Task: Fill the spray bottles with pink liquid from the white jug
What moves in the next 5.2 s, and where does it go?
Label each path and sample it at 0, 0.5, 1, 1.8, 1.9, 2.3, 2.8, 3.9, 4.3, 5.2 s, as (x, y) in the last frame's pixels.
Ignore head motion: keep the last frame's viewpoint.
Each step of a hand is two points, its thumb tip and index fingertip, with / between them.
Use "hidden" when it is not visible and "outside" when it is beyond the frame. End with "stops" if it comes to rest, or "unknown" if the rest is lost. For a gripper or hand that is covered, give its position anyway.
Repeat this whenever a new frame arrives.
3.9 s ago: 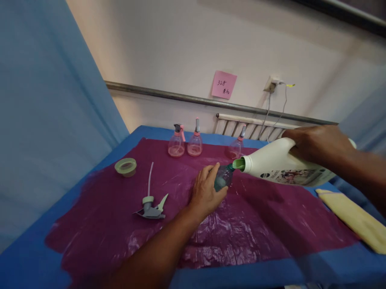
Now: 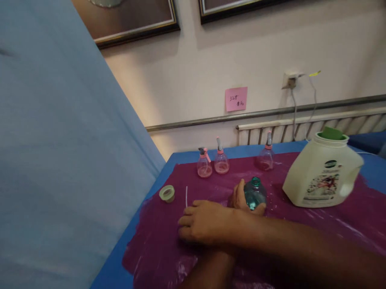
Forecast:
grey and pale green spray head: hidden (191, 199) (259, 153) (258, 166) (259, 168) (262, 171) (260, 173) (247, 173) (250, 172) (252, 170)

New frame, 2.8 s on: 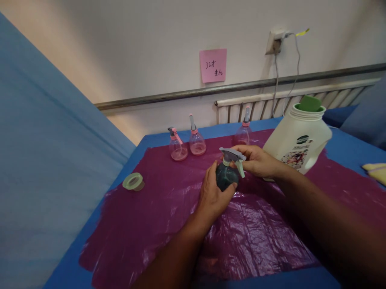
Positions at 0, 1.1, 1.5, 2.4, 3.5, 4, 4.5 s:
teal spray bottle: (227, 176) (223, 179) (225, 178) (226, 177) (219, 146) (219, 142) (219, 142)
grey and pale green spray head: (232, 157) (222, 157) (223, 156) (224, 155) (222, 122) (218, 122) (218, 122)
grey and pink spray head: (247, 116) (247, 116) (247, 116) (247, 116) (247, 116) (247, 116) (243, 125)
left hand: (233, 184)/(217, 161) (231, 183)/(222, 163) (231, 183)/(221, 162) (232, 184)/(218, 160) (228, 182)/(221, 167) stops
right hand: (229, 166)/(226, 160) (217, 169)/(222, 154) (227, 165)/(218, 145) (229, 165)/(220, 148) (218, 130)/(222, 129) (224, 128)/(225, 118) unknown

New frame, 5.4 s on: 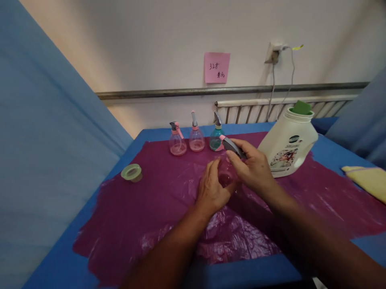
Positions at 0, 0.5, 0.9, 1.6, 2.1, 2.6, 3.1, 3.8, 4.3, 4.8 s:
grey and pink spray head: (231, 146) (227, 151) (227, 157) (235, 157) (237, 152) (225, 148) (225, 147) (181, 188) (149, 218) (153, 209)
right hand: (229, 152)/(225, 141) (225, 164)/(230, 149) (226, 165)/(236, 141) (232, 167)/(231, 144) (237, 157)/(236, 155) (245, 154)/(251, 153) (226, 158)/(230, 148) unknown

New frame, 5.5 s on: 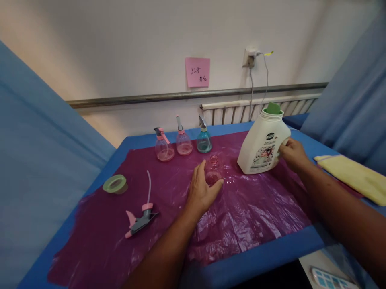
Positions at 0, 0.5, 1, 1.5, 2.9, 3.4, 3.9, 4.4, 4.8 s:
white jug with green spout: (264, 143) (270, 145) (277, 148) (270, 148) (276, 142) stops

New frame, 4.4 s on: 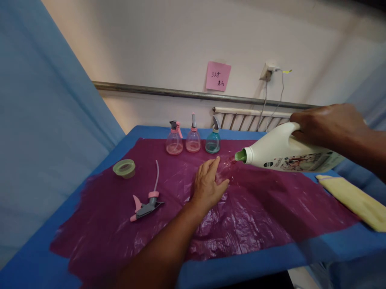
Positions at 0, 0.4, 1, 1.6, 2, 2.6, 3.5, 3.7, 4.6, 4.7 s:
white jug with green spout: (287, 150) (287, 149) (287, 149) (286, 148) (286, 148) (286, 148) (286, 148) (284, 149) (274, 147) (273, 148)
clear pink spray bottle: (224, 171) (224, 171) (224, 171) (224, 171) (223, 171) (224, 171) (223, 171) (223, 171) (216, 169) (217, 169)
left hand: (224, 181)/(220, 157) (224, 181)/(220, 157) (224, 181)/(220, 157) (224, 181)/(220, 157) (224, 181)/(219, 157) (224, 181)/(219, 157) (223, 181)/(219, 157) (223, 180)/(218, 157) (222, 177)/(208, 155) (222, 176)/(207, 155)
right hand: (294, 130)/(300, 130) (294, 129)/(300, 129) (293, 128)/(299, 129) (292, 129)/(298, 129) (293, 129)/(298, 128) (293, 130)/(297, 127) (293, 129)/(298, 128) (292, 131)/(297, 130) (278, 139)/(277, 143) (276, 142)/(276, 146)

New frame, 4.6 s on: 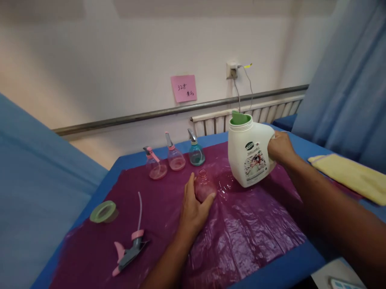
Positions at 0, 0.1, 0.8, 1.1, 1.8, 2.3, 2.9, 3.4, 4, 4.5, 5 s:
white jug with green spout: (250, 152) (250, 152) (259, 148) (261, 150) (262, 154) stops
grey and pink spray head: (131, 252) (131, 252) (131, 252) (131, 252) (132, 255) (133, 257) (140, 204) (176, 170) (198, 162) stops
left hand: (211, 193)/(192, 173) (210, 193)/(192, 173) (194, 183)/(179, 168) (189, 184)/(181, 178) (162, 213)/(156, 202) (140, 256)/(135, 240) (146, 207)/(134, 192) (184, 171)/(177, 163) (203, 164)/(202, 161) (204, 163)/(203, 159) (203, 167)/(189, 151)
right hand: (257, 138)/(258, 141) (257, 141)/(258, 144) (265, 141)/(262, 142) (264, 143)/(261, 144) (264, 148)/(266, 150) (270, 156)/(272, 132) (281, 145)/(292, 126) (279, 144)/(290, 125) (284, 143)/(294, 124) (279, 146)/(289, 127) (279, 148)/(290, 131)

